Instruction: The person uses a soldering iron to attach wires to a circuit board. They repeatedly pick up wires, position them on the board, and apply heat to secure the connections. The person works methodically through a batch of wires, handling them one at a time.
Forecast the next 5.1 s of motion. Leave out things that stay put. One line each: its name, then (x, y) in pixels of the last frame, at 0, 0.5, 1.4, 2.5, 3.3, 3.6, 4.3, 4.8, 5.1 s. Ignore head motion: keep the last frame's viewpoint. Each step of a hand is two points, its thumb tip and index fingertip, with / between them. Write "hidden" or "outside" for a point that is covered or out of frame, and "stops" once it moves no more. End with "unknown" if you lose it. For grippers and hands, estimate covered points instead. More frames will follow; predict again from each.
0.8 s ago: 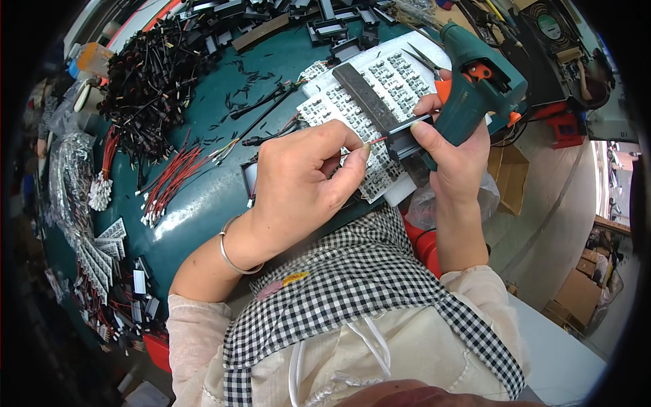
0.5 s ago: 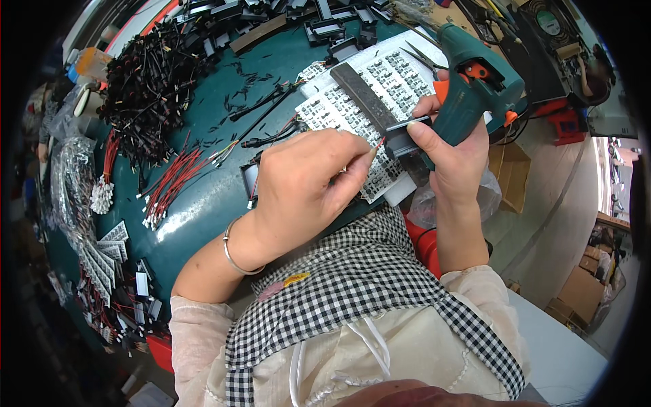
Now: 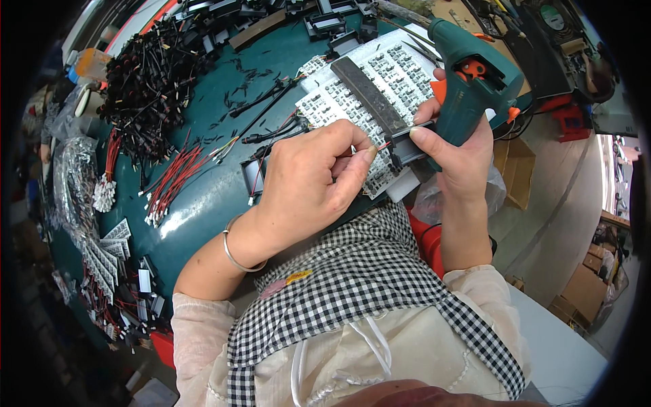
green soldering gun with orange trigger: (472, 73) (470, 75) (465, 71) (451, 84) (443, 92) (442, 91) (443, 93) (441, 93) (433, 96)
small black plastic housing with red and black wires: (408, 147) (406, 152) (405, 150) (387, 159) (338, 163) (338, 165) (360, 181) (360, 183) (350, 189)
left hand: (360, 153)/(358, 154) (358, 158)/(353, 158) (362, 149)/(356, 147) (380, 167)/(381, 136) (375, 156)/(365, 156) (373, 157)/(364, 158) (368, 148)/(365, 147) (368, 144)/(364, 147) (364, 155)/(356, 155)
right hand: (411, 129)/(436, 75) (408, 141)/(428, 79) (411, 133)/(432, 74) (399, 148)/(413, 94) (388, 149)/(403, 118) (391, 145)/(399, 124) (392, 145)/(397, 129) (389, 145)/(396, 127) (386, 162)/(397, 107)

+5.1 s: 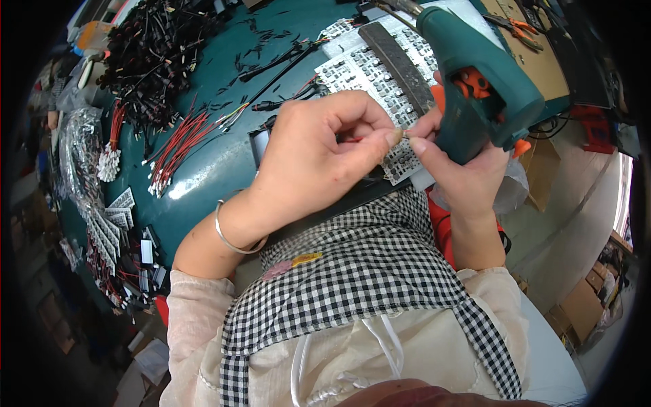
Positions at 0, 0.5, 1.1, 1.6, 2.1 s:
green soldering gun with orange trigger: (475, 80) (510, 158) (483, 154) (468, 149) (504, 134)
left hand: (390, 137)/(381, 135) (326, 102)/(315, 103) (321, 92)/(312, 95) stops
right hand: (414, 146)/(432, 85) (484, 212)/(484, 147) (447, 218)/(441, 162) (431, 203)/(441, 166) (464, 189)/(468, 139)

